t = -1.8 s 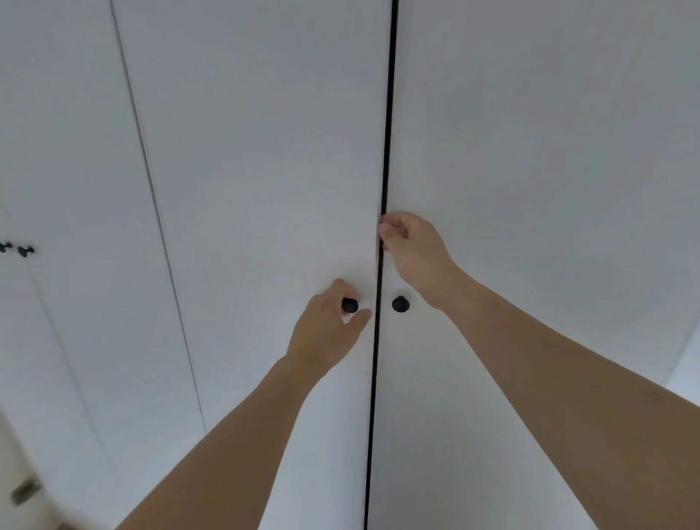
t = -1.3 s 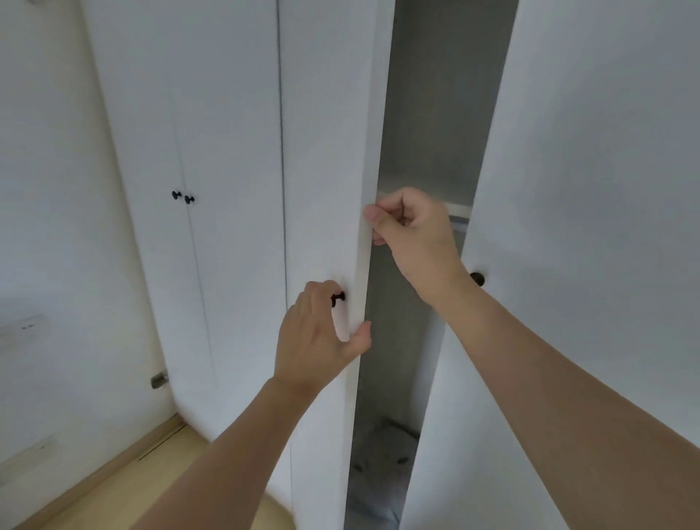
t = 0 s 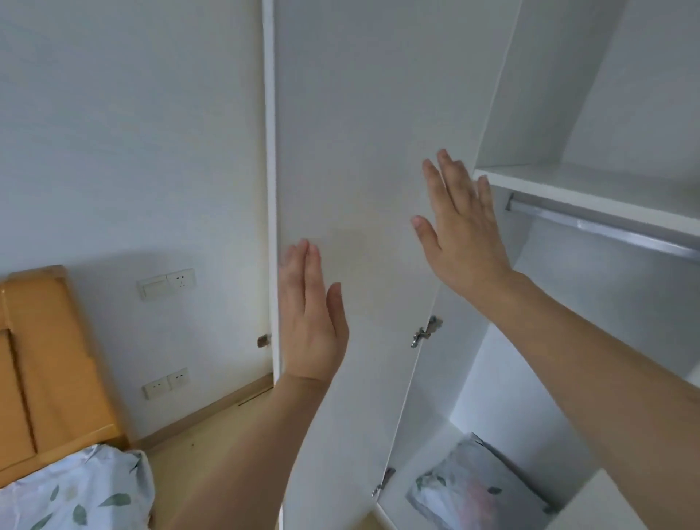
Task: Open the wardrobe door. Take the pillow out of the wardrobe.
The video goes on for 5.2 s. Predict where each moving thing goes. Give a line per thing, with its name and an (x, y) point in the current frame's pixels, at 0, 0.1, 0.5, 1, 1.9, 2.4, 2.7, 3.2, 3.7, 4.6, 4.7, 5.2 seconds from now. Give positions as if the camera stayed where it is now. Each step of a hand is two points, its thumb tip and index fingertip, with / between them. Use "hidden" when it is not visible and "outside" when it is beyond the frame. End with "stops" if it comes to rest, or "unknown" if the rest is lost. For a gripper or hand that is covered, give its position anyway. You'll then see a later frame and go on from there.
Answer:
white wardrobe door with black knob: (366, 240) (358, 219) stops
white wardrobe door with black knob: (607, 505) (607, 505) (607, 505) outside hidden hidden hidden outside stops
white floral pillow: (476, 492) (476, 492) (476, 492) (476, 492) (476, 492) (476, 492) (476, 492) (476, 492) (476, 492) outside outside outside
left hand: (330, 283)/(312, 247) (394, 287)/(378, 250) (641, 327)/(634, 293) outside unknown
right hand: (419, 215)/(430, 164) (504, 211)/(521, 158) outside outside unknown

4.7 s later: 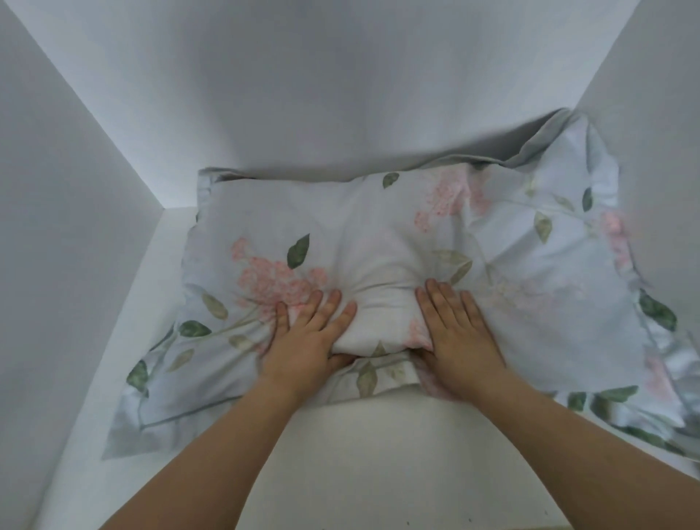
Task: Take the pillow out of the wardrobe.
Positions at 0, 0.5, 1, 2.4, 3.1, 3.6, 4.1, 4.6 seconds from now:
white floral pillow: (394, 286) (391, 306) hidden hidden hidden hidden hidden hidden
left hand: (356, 351)/(352, 300) (322, 342)/(332, 335) unknown
right hand: (408, 344)/(423, 291) (434, 328)/(433, 302) unknown

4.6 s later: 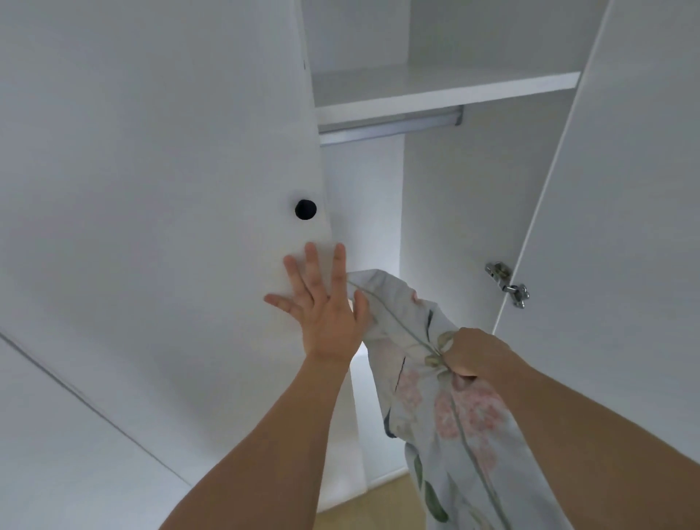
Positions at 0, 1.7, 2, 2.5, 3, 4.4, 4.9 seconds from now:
white wardrobe door with black knob: (164, 224) hidden hidden (155, 276) stops
white wardrobe door with black knob: (618, 251) outside outside (627, 270) (483, 229) (430, 223) (442, 220)
white floral pillow: (454, 415) outside outside outside outside outside (459, 500)
left hand: (355, 292)/(334, 244) outside outside (620, 445)/(613, 438) (433, 365)/(464, 332) (353, 366)/(383, 317) (348, 410)/(348, 407)
right hand: (451, 360)/(460, 363) outside outside outside outside (444, 478)/(474, 469) (437, 441)/(443, 428)

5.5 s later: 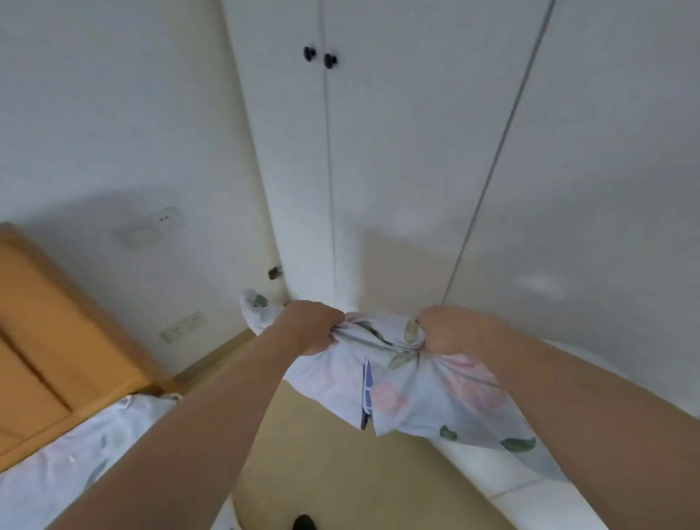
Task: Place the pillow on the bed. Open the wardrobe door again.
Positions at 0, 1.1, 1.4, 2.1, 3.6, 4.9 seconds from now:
white floral pillow: (416, 382) outside outside outside outside hidden
white wardrobe door with black knob: (290, 142) (290, 142) (290, 142) (290, 142) (290, 142) (278, 28)
left hand: (335, 330)/(329, 331) outside outside outside (131, 204)/(110, 185) (290, 55)/(312, 47)
right hand: (415, 347)/(417, 339) outside outside outside/(8, 454) (188, 202)/(192, 185) (323, 107)/(325, 103)

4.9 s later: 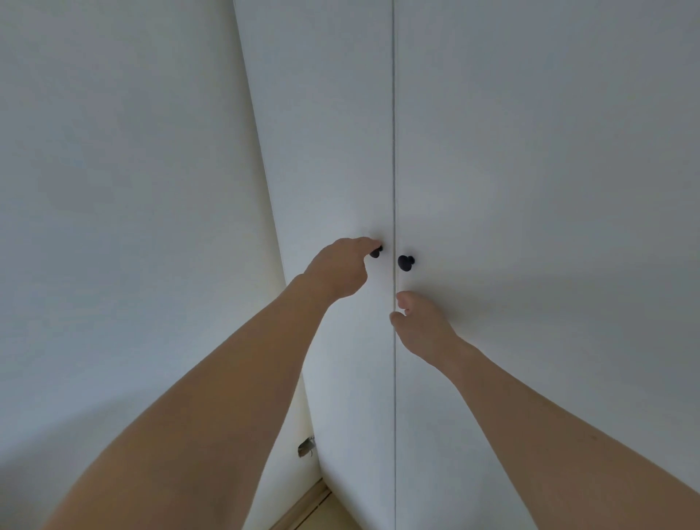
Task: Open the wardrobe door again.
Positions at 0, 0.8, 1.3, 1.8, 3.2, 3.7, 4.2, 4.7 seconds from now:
white wardrobe door with black knob: (330, 219) (275, 235) (243, 251) (203, 249) (216, 229) stops
white wardrobe door with black knob: (525, 251) (525, 251) (525, 251) (525, 251) (525, 251) (525, 251) (496, 247) (424, 255)
left hand: (352, 258)/(376, 243) (302, 251)/(263, 268) (240, 261)/(238, 211) (136, 265)/(109, 227) (314, 245)/(296, 223) (391, 241)/(413, 243) (382, 250)/(374, 274) (349, 270)/(364, 291)
right hand: (396, 313)/(394, 301) (306, 304)/(313, 316) (244, 319)/(251, 266) (186, 303)/(189, 246) (342, 174)/(333, 131) (394, 154)/(387, 118) (378, 162)/(379, 124) (341, 173)/(362, 154)

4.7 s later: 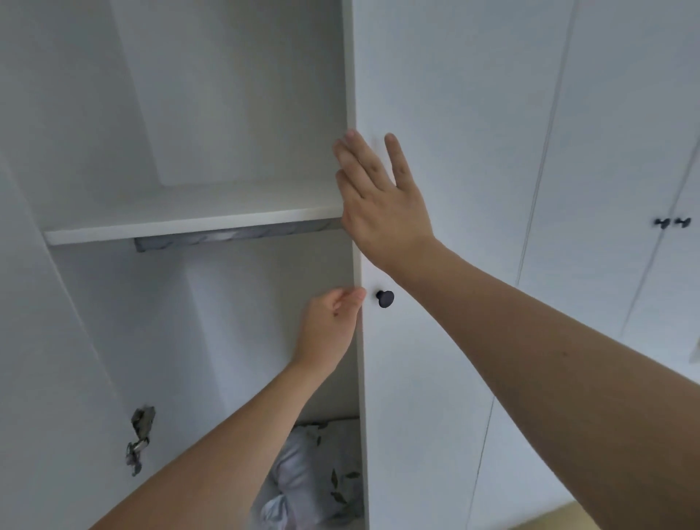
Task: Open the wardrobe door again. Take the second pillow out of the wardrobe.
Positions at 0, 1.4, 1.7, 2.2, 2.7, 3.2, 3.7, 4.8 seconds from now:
white wardrobe door with black knob: (454, 235) outside outside outside outside outside outside hidden
white floral pillow: (315, 479) (315, 479) (315, 479) (315, 479) (315, 479) (315, 479) (315, 479) (339, 471)
left hand: (361, 287)/(361, 305) outside/(672, 265) outside/(643, 249) (543, 316)/(511, 258) (386, 323)/(368, 295) (321, 369)/(306, 347) (322, 480)/(310, 460) (330, 501)/(320, 476)
right hand: (359, 191)/(355, 173) outside outside (622, 284)/(642, 225) (423, 308)/(426, 275) (362, 354)/(362, 329) (355, 471)/(356, 446) (344, 503)/(349, 472)

